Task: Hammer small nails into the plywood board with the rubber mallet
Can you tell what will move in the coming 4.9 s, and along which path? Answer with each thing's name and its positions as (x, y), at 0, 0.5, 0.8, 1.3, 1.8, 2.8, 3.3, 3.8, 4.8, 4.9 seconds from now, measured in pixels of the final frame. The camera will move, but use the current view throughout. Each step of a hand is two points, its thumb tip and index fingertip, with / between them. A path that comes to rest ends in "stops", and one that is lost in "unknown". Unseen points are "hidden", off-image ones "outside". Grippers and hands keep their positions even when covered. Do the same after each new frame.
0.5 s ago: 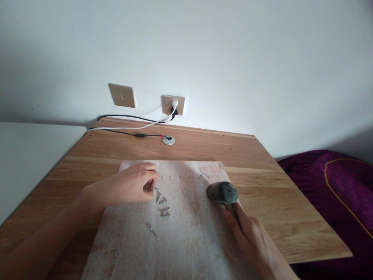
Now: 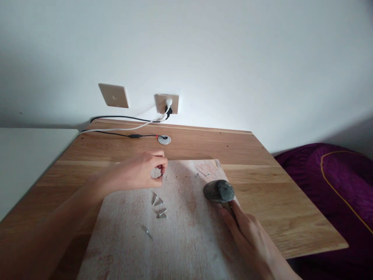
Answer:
gray rubber mallet: (219, 191) (220, 191) (220, 191) (219, 191) (219, 191) (219, 191) (219, 191) (220, 191) (197, 174) (201, 172)
small silver nail: (161, 173) (174, 181) (176, 181) (177, 181) (177, 181) (188, 169) (187, 174) stops
left hand: (157, 177)/(159, 177) (169, 185)/(175, 187) (172, 184)/(177, 186) (173, 183)/(177, 185) (172, 182)/(177, 184) (186, 171)/(188, 171) (185, 175)/(187, 175) (184, 177)/(186, 177) (184, 177)/(191, 168) (184, 177)/(191, 168)

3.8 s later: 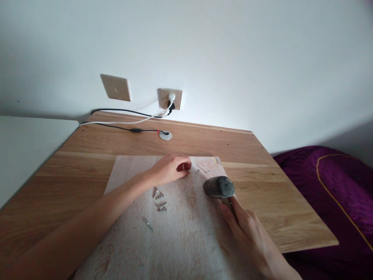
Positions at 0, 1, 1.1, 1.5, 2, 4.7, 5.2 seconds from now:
gray rubber mallet: (219, 187) (198, 169) (202, 168) (196, 169) (204, 166) hidden hidden
small silver nail: (156, 193) (156, 193) (156, 193) (156, 193) (156, 193) (177, 169) (177, 170)
left hand: (185, 172)/(186, 172) (184, 173)/(192, 164) (184, 173)/(192, 164) (182, 172)/(193, 163) (183, 172)/(194, 158) (172, 170)/(178, 174) (175, 171)/(179, 174)
right hand: (222, 204)/(218, 200) (203, 184)/(203, 190) (204, 183)/(203, 188) (201, 184)/(199, 189) (205, 182)/(203, 185) unknown

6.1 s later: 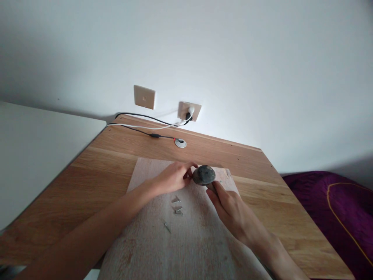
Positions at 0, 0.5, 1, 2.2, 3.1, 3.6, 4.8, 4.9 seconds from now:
gray rubber mallet: (204, 176) (205, 176) (208, 176) (206, 177) (205, 177) (203, 178) (210, 191) (210, 192)
left hand: (188, 178)/(199, 170) (188, 178)/(198, 170) (188, 178)/(198, 171) (188, 176)/(199, 169) (187, 177)/(199, 174) (187, 177)/(199, 173) (191, 181)/(196, 173) (187, 191)/(192, 182)
right hand: (209, 190)/(206, 193) (209, 189)/(207, 192) (211, 191)/(209, 196) (210, 193)/(210, 200) (209, 194)/(209, 202) (207, 194)/(208, 202) (218, 215)/(213, 205) (219, 220)/(213, 201)

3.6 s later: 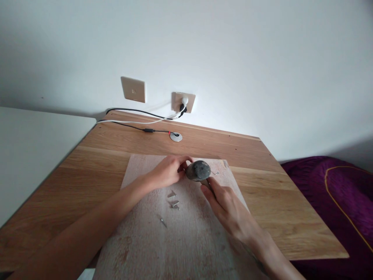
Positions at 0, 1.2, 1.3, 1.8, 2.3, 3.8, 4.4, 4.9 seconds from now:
gray rubber mallet: (198, 171) (207, 184) stops
small silver nail: (172, 195) (172, 195) (172, 195) (173, 195) (166, 191) (178, 170) stops
left hand: (183, 171)/(195, 167) (187, 175)/(192, 166) (183, 186)/(188, 176) (169, 193)/(177, 192) (155, 195)/(164, 197) (176, 172)/(179, 173) (174, 169)/(179, 170) (176, 169)/(182, 170)
right hand: (203, 187)/(205, 196) (215, 207)/(210, 198) (216, 213)/(210, 194) (216, 213)/(213, 190) stops

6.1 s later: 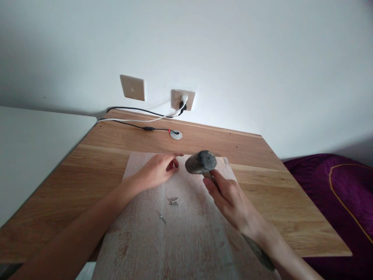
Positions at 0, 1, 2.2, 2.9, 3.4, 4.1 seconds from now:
gray rubber mallet: (201, 163) (190, 166) (188, 166) (188, 168) (201, 180) (201, 180)
left hand: (174, 168)/(184, 158) (176, 168)/(186, 157) (174, 167)/(184, 156) (173, 166)/(184, 157) (172, 177)/(181, 180) (171, 198)/(169, 203)
right hand: (204, 180)/(204, 187) (193, 182)/(195, 190) (192, 183)/(193, 190) (194, 185)/(194, 192) (209, 207)/(204, 188) (210, 205)/(204, 185)

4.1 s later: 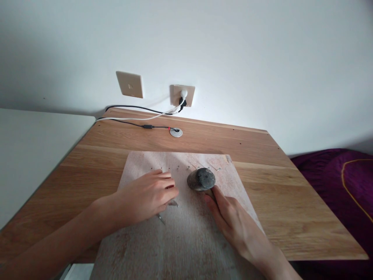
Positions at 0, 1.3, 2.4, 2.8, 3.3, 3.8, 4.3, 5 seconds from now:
gray rubber mallet: (201, 180) (201, 180) (202, 180) (201, 180) (202, 180) (180, 164) (178, 163) (177, 164)
small silver nail: (171, 200) (168, 166) (171, 167) (171, 167) (170, 167) (171, 169) (169, 168) (167, 169)
left hand: (170, 199)/(169, 203) (168, 167)/(170, 169) (168, 168)/(170, 168) (168, 168)/(172, 169) (168, 168)/(173, 164) (168, 168)/(176, 160) (166, 167)/(176, 156) (166, 167)/(178, 159)
right hand: (211, 207)/(205, 185) (209, 200)/(203, 193) (207, 199)/(204, 196) (206, 199)/(204, 199) (206, 198)/(205, 200) (185, 181)/(188, 190) (182, 179)/(184, 186) (182, 181)/(186, 189)

